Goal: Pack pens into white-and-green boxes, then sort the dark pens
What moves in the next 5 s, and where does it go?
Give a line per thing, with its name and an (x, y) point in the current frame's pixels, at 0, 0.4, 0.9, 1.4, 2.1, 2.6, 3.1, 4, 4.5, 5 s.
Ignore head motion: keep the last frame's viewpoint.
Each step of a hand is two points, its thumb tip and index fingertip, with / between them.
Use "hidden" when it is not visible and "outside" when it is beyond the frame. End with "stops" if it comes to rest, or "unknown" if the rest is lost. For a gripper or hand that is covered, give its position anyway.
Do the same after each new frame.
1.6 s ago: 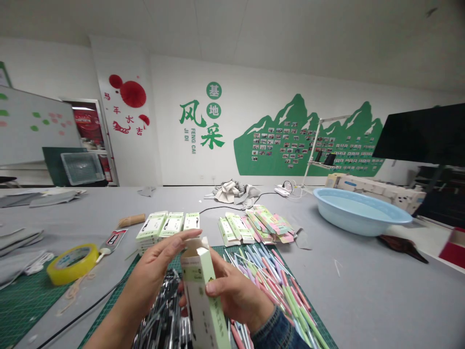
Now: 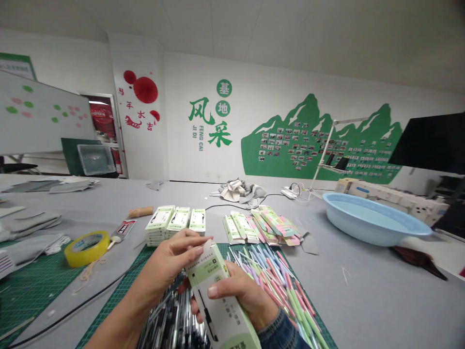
white-and-green pen box: (220, 301) (220, 305) (220, 307) (221, 309) (224, 308) (228, 303) (230, 302) (205, 207) (177, 216) (180, 214)
left hand: (204, 246)/(211, 238) (204, 251)/(207, 252) (204, 251)/(202, 257) (204, 252)/(201, 260) (204, 253)/(209, 258) (201, 254)/(215, 246) (205, 262)/(215, 236) (203, 227)/(194, 214) (196, 216)/(171, 213) (246, 225)/(241, 222)
right hand: (209, 295)/(192, 274) (208, 306)/(191, 284) (209, 312)/(192, 290) (211, 298)/(190, 287) (220, 248)/(191, 277) (226, 242)/(198, 256) (229, 241)/(201, 261) (261, 225)/(246, 235) (269, 228)/(266, 229) (295, 226)/(295, 225)

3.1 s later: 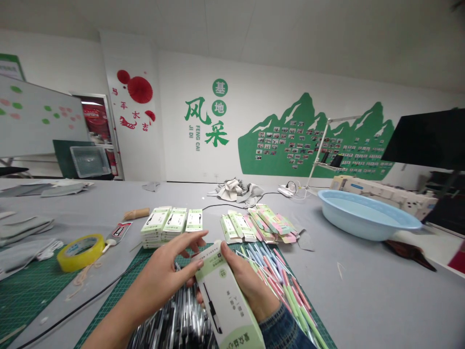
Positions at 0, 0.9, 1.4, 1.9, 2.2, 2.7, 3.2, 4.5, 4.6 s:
white-and-green pen box: (226, 302) (202, 208) (174, 218) (176, 214) stops
white-and-green pen box: (241, 225) (241, 225) (241, 225) (243, 222) (242, 222) (248, 226) (230, 268) (205, 292) (203, 295)
left hand: (199, 263)/(209, 237) (198, 228)/(189, 215) (191, 217)/(166, 214) (243, 224)/(238, 221) (246, 224)/(241, 222) (247, 229)/(247, 225) (211, 262)/(218, 252) (184, 226)/(198, 222) (188, 232)/(204, 230)
right hand: (223, 242)/(196, 262) (256, 225)/(241, 234) (264, 227)/(261, 228) (289, 224)/(289, 223) (286, 224)/(285, 223) (272, 222)/(269, 220) (241, 252)/(224, 237) (210, 281)/(187, 268) (215, 275)/(181, 279)

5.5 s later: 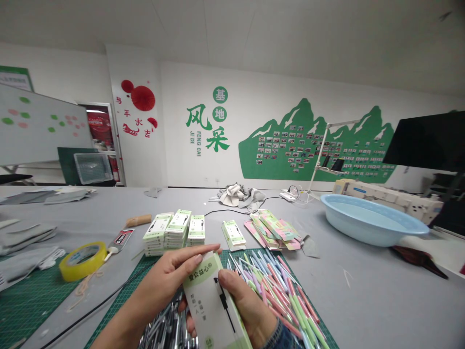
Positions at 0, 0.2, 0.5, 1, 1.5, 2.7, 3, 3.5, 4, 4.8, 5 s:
white-and-green pen box: (215, 306) (221, 304) (227, 308) (213, 231) (199, 221) stops
white-and-green pen box: (233, 234) (233, 234) (233, 234) (233, 234) (233, 234) (246, 221) (235, 255) (226, 266) (217, 260) (217, 264) (217, 264)
left hand: (206, 257)/(217, 244) (208, 260)/(222, 242) (199, 300)/(217, 247) (194, 248)/(195, 223) (206, 229)/(195, 219) (243, 227)/(241, 216) (231, 267)/(235, 237) (211, 267)/(214, 239) (213, 255)/(212, 232) (206, 248)/(209, 229) (206, 250)/(210, 230)
right hand: (221, 270)/(193, 292) (225, 263)/(196, 290) (225, 258)/(196, 291) (235, 244)/(219, 259) (248, 241)/(242, 244) (271, 232)/(271, 231) (261, 233)/(253, 222) (217, 268)/(232, 227) (209, 280)/(221, 239) (216, 281)/(219, 239) (217, 281)/(221, 238)

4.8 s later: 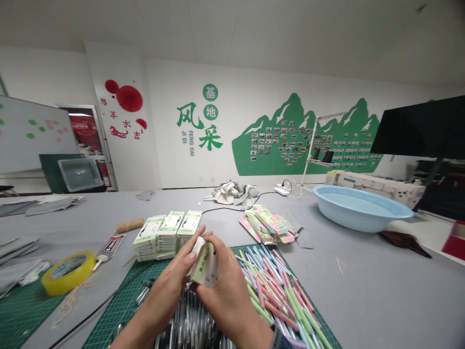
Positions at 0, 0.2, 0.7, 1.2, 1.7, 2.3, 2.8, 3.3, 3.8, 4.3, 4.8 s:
white-and-green pen box: (206, 265) (206, 264) (207, 264) (218, 266) (222, 267) (230, 267) (218, 259) (215, 264) (222, 241) (211, 231) (207, 232)
left hand: (194, 248)/(199, 229) (195, 251)/(199, 230) (198, 253)/(205, 230) (200, 255)/(207, 230) (206, 268)/(203, 232) (208, 267)/(212, 241) (194, 250)/(197, 235) (190, 283)/(204, 242) (218, 258)/(218, 239) (226, 241)/(222, 234) unknown
right hand: (206, 282)/(207, 239) (208, 282)/(210, 237) (210, 282)/(208, 240) (213, 285)/(208, 241) (212, 281)/(204, 244) (215, 273)/(213, 237) (215, 277)/(220, 237) (238, 275)/(227, 248) (259, 247)/(261, 223) (251, 259)/(249, 237) unknown

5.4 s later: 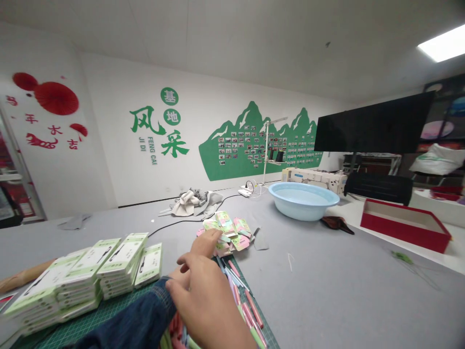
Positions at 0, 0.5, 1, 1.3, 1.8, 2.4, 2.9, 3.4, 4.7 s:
pink-and-green pen box: (214, 232) (150, 270) outside outside outside (96, 332) (94, 337) (107, 330) (141, 326)
left hand: (218, 240)/(225, 233) (116, 271)/(124, 261) (30, 312)/(71, 275) (36, 313)/(54, 293) (49, 315)/(62, 310) (18, 308)/(51, 273) (50, 318)/(87, 277) (60, 320)/(95, 277) outside/(138, 302)
right hand: (176, 282)/(176, 266) (144, 302)/(160, 253) (67, 339)/(106, 264) (67, 333)/(106, 270) (67, 344)/(99, 278) outside/(88, 289) outside/(75, 302) outside/(89, 293) (146, 346)/(142, 316)

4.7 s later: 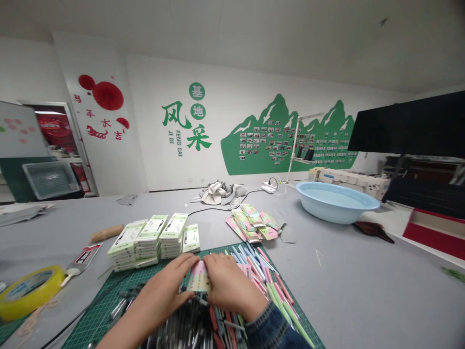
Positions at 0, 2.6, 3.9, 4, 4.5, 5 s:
pink-and-green pen box: (203, 276) (204, 236) stops
pink-and-green pen box: (243, 224) (234, 222) (178, 289) (188, 299) (199, 303) (218, 308)
left hand: (186, 289)/(200, 259) (179, 270)/(182, 265) (204, 294)/(203, 267) (208, 315)/(214, 275) (196, 302)/(203, 258) (202, 293)/(208, 261)
right hand: (211, 288)/(205, 269) (247, 231)/(246, 228) (191, 333)/(199, 283) (188, 339)/(202, 279) (193, 343)/(213, 276) (202, 333)/(219, 273)

